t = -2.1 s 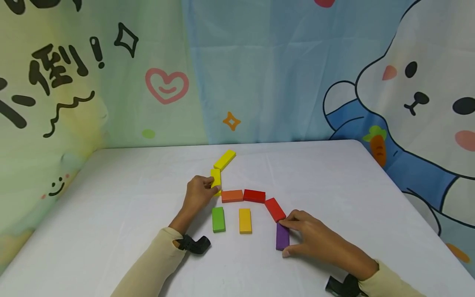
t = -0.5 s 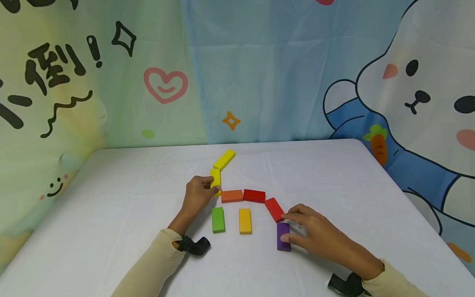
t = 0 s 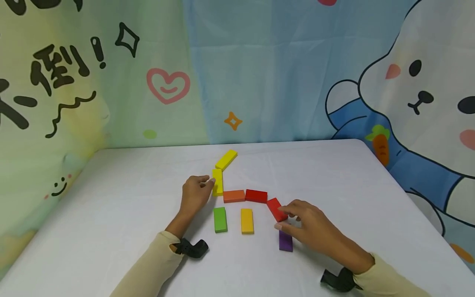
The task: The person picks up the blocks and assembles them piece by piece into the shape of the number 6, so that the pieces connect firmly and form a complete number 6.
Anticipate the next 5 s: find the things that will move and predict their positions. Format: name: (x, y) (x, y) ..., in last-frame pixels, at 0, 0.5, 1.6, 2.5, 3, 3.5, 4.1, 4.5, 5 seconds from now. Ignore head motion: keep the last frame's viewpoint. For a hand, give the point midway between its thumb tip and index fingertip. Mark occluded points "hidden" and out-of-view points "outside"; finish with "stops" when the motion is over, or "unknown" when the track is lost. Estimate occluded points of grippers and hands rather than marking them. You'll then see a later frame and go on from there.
green block: (220, 219) (220, 219) (221, 222) (217, 213) (216, 209) stops
orange-yellow block: (247, 221) (247, 221) (249, 217) (248, 215) (244, 218) (242, 222) (239, 223) (237, 222) (235, 223)
left hand: (218, 177) (218, 198) (232, 213) (222, 202) (220, 198) (221, 195) (222, 195) (222, 196) (224, 199)
right hand: (280, 216) (262, 217) (254, 220) (255, 216) (250, 217) (246, 220) (244, 222) (242, 221) (240, 221)

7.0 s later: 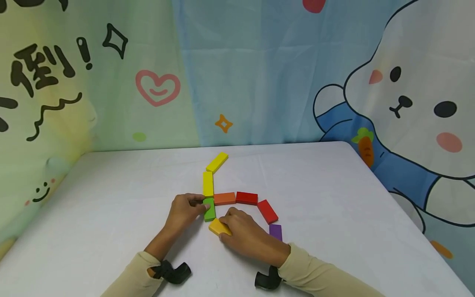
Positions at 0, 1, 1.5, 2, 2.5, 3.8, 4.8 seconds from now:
purple block: (276, 236) (276, 236) (276, 236) (276, 236) (276, 238) (277, 244) (261, 237)
left hand: (214, 201) (221, 212) (224, 216) stops
right hand: (226, 225) (232, 218) (242, 218) (260, 221) (275, 232) (278, 244) (262, 237)

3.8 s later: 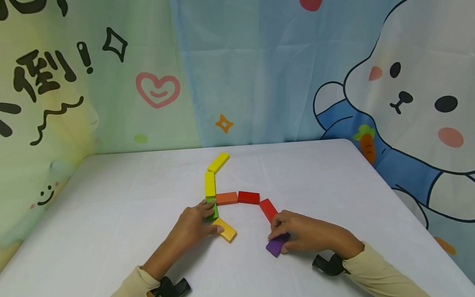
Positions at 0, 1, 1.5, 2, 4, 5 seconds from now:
purple block: (278, 243) (262, 236) (254, 237) (250, 236) stops
right hand: (280, 243) (264, 236) (256, 237) (251, 235) (270, 210) (270, 211)

